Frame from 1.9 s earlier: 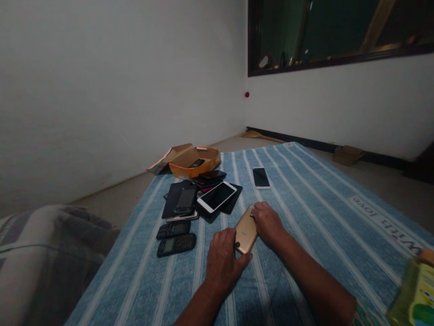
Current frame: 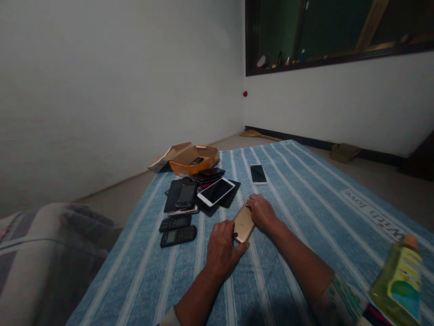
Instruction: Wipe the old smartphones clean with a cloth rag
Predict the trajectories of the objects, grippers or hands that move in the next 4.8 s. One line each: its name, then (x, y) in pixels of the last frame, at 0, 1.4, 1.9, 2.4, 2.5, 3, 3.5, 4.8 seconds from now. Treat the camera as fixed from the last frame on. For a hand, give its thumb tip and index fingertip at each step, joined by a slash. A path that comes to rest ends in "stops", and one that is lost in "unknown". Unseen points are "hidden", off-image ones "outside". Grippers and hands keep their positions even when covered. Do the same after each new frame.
small white cloth rag: (248, 204) (251, 219) (246, 229) (243, 232) (243, 229) (242, 215) (248, 208) hidden
right hand: (253, 206)/(247, 208) (257, 222)/(252, 224) (250, 234)/(247, 236) (243, 234)/(242, 237) (242, 233)/(241, 235) (244, 219)/(242, 222) (252, 210)/(248, 213) (236, 215)/(236, 219)

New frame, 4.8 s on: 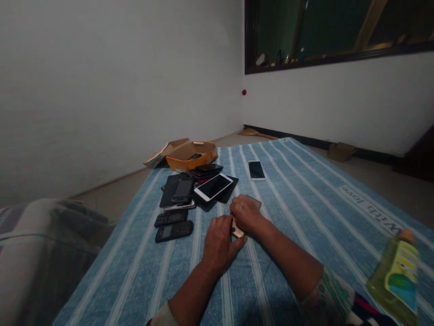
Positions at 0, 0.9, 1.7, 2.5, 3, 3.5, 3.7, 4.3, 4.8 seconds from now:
gold smartphone: (244, 216) (244, 216) (244, 211) (254, 211) (253, 212) (251, 210) (251, 209) (255, 211) (255, 209)
small white cloth rag: hidden (255, 202) (251, 208) (258, 196) (256, 202) (262, 201) (261, 200) (261, 200) (266, 199)
left hand: (242, 237)/(237, 225) (241, 237)/(237, 227) (256, 228)/(244, 221) (252, 230)/(252, 194) (257, 230)/(249, 202) (265, 225)/(245, 205) (265, 223)/(244, 205) (256, 223)/(251, 206) (260, 220)/(248, 207)
right hand: (233, 211)/(233, 214) (260, 204)/(257, 206) (254, 210)/(251, 211) (262, 198)/(254, 197) (260, 203)/(254, 204) (265, 203)/(261, 205) (263, 201)/(259, 202) (264, 199)/(259, 201) (269, 199)/(265, 200)

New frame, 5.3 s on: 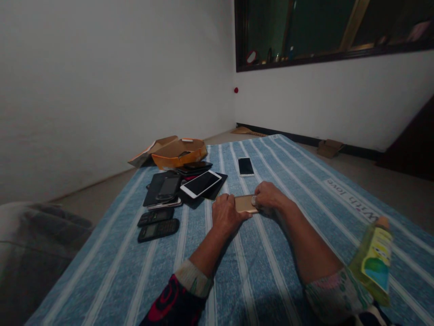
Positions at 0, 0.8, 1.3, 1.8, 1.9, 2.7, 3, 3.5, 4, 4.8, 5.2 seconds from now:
small white cloth rag: (254, 200) (254, 192) (259, 192) (258, 193) (258, 193) (257, 192) (255, 191) (252, 190) (250, 194) (244, 200) (244, 203)
right hand: (258, 202)/(254, 201) (256, 192)/(254, 190) (262, 189)/(259, 189) (261, 190)/(260, 190) (260, 189)/(258, 189) (261, 190)/(258, 190) (258, 192)/(255, 191) (254, 192)/(251, 191) (254, 201)/(252, 200) (248, 208)/(245, 211) unknown

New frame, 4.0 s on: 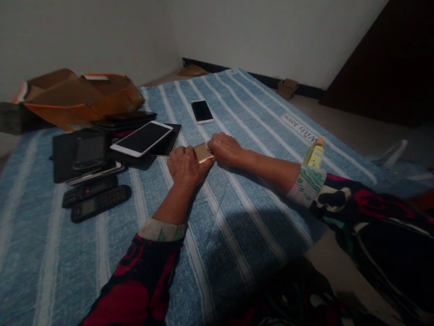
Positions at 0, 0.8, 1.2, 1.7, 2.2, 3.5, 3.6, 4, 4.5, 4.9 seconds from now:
small white cloth rag: (207, 146) (202, 153) (202, 155) (203, 159) (198, 163) (193, 152) (193, 151) (193, 154) (193, 157) (193, 160)
left hand: (212, 158)/(196, 154) (207, 158)/(196, 155) (205, 162)/(197, 156) (200, 163)/(199, 158) (190, 157)/(195, 153) (194, 157)/(193, 151) (195, 157)/(193, 149) (199, 160)/(193, 148) (198, 165)/(192, 149) (204, 167)/(194, 151)
right hand: (214, 152)/(212, 151) (207, 159)/(206, 164) unknown

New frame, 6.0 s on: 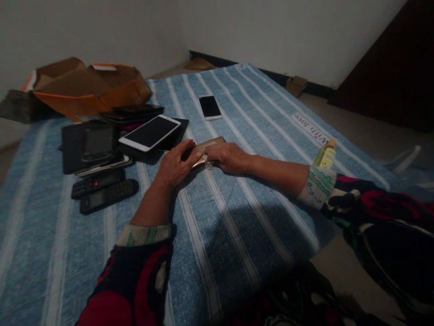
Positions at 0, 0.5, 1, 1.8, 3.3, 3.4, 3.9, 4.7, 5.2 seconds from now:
small white cloth rag: (206, 161) (196, 167) (199, 168) (203, 160) (197, 173) (194, 175) (216, 156) (214, 148) (217, 148)
left hand: (202, 151)/(199, 146) (198, 148)/(198, 147) (198, 150)/(199, 149) (196, 151)/(197, 149) (193, 150)/(197, 148) (192, 149)/(196, 148) (197, 155)/(196, 149) (204, 168)/(198, 150) (204, 168)/(195, 147)
right hand: (212, 160)/(208, 165) (202, 165)/(196, 171) (201, 167)/(196, 170) (211, 166)/(208, 171) (199, 169)/(197, 175) (193, 173)/(193, 177) (225, 156)/(218, 160) (222, 148)/(215, 149) (223, 149)/(218, 148)

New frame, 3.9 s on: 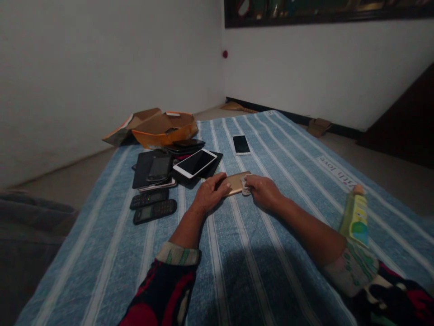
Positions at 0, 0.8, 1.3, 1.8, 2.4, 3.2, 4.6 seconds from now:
gold smartphone: (236, 184) (233, 185) (235, 185) (239, 179) (235, 177) (223, 185) (223, 185)
small white cloth rag: (245, 186) (243, 178) (246, 178) (253, 169) (246, 167) (234, 175) (233, 175)
left hand: (230, 184)/(229, 177) (233, 196)/(230, 178) (233, 196)/(228, 175) (232, 185)/(225, 187) (227, 181)/(224, 189) (217, 192)/(221, 189) (216, 192)/(221, 190)
right hand: (253, 187)/(246, 190) (251, 179)/(244, 179) (252, 180)/(247, 179) (254, 170)/(251, 168) (251, 172)/(243, 168) (242, 177)/(232, 176) (239, 176)/(230, 177)

